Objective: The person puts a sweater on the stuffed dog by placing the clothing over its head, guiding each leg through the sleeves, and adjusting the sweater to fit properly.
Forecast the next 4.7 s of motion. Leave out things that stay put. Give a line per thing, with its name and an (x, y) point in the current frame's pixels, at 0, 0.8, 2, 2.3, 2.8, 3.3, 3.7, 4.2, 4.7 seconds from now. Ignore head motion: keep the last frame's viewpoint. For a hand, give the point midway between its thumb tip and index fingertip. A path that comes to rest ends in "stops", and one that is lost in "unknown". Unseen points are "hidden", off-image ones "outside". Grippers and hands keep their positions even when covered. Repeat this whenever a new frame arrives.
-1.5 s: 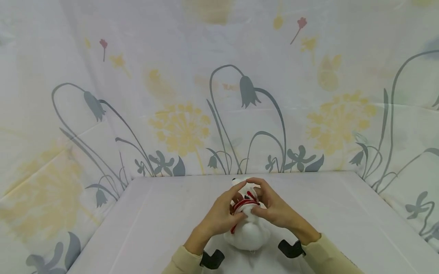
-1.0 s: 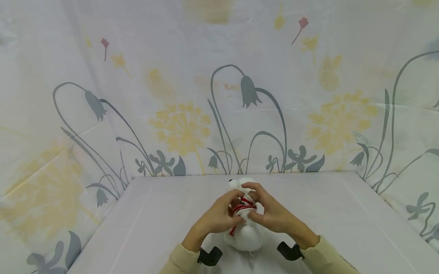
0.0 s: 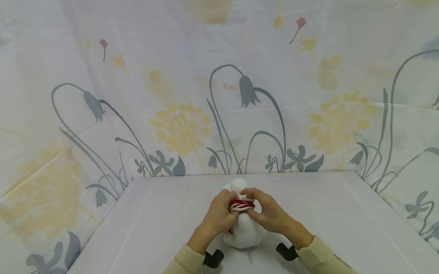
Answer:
white stuffed dog: (244, 219) (246, 219) (251, 221) (252, 221) (251, 221) (255, 221) (256, 219) (256, 211) (258, 211)
red and white striped sweater: (242, 205) (246, 209) (251, 209) (249, 211) (245, 210) (253, 211) (253, 210) (250, 199) (248, 201)
left hand: (239, 207) (241, 207) (245, 217) (244, 218) (249, 215) (249, 221) (249, 221) (246, 206) (254, 215)
right hand: (246, 201) (253, 199) (256, 197) (259, 193) (252, 201) (259, 194) (260, 190) (264, 188) (260, 189)

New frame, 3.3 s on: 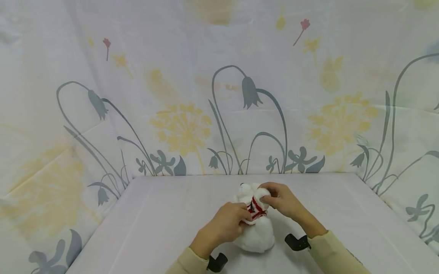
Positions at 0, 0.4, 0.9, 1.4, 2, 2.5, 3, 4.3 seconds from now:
white stuffed dog: (256, 221) (257, 220) (257, 211) (259, 212) (250, 217) (248, 210) (248, 198) (242, 201)
red and white striped sweater: (254, 212) (254, 210) (252, 199) (250, 202) (241, 215) (247, 207) (247, 198) (243, 195)
left hand: (250, 222) (250, 221) (247, 207) (255, 215) (248, 199) (240, 199) (238, 194) (237, 202)
right hand: (260, 194) (261, 191) (265, 189) (261, 190) (251, 200) (257, 200) (257, 191) (250, 199)

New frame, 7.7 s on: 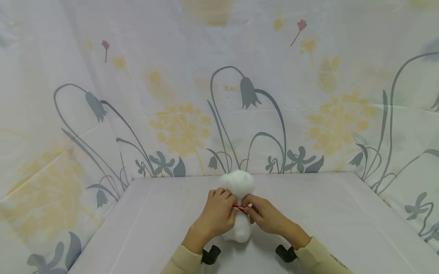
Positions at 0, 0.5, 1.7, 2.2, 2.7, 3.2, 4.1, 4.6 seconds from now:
white stuffed dog: (239, 207) (237, 207) (243, 215) (246, 218) stops
red and white striped sweater: (239, 208) (239, 211) (245, 218) (246, 218) (247, 217) (242, 215) (243, 210) (247, 212)

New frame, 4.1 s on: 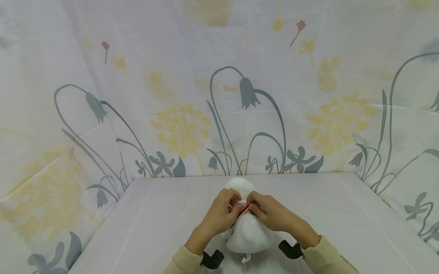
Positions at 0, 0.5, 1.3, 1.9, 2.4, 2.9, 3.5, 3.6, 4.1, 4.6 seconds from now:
white stuffed dog: (246, 218) (245, 219) (246, 214) (245, 214) (246, 218) (248, 225) (250, 227) stops
red and white striped sweater: (243, 210) (246, 212) (245, 206) (244, 209) (246, 223) (250, 232) stops
left hand: (243, 203) (243, 210) (238, 204) (235, 214) (237, 242) (237, 215) (242, 220) (241, 219) (238, 216) (243, 223)
right hand: (249, 206) (248, 208) (254, 207) (259, 217) (267, 235) (260, 211) (259, 218) (259, 216) (260, 213) (260, 218)

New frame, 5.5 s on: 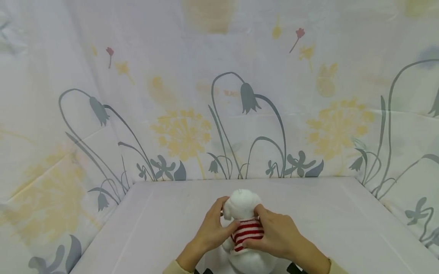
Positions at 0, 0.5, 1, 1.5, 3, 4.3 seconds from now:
white stuffed dog: (246, 227) (246, 217) (244, 216) (247, 213) (251, 207) (237, 190)
red and white striped sweater: (248, 233) (253, 222) (254, 222) (258, 220) (262, 220) (240, 203)
left hand: (237, 208) (234, 205) (230, 206) (235, 204) (245, 201) (230, 184)
right hand: (251, 228) (257, 208) (252, 213) (259, 205) (263, 202) (247, 183)

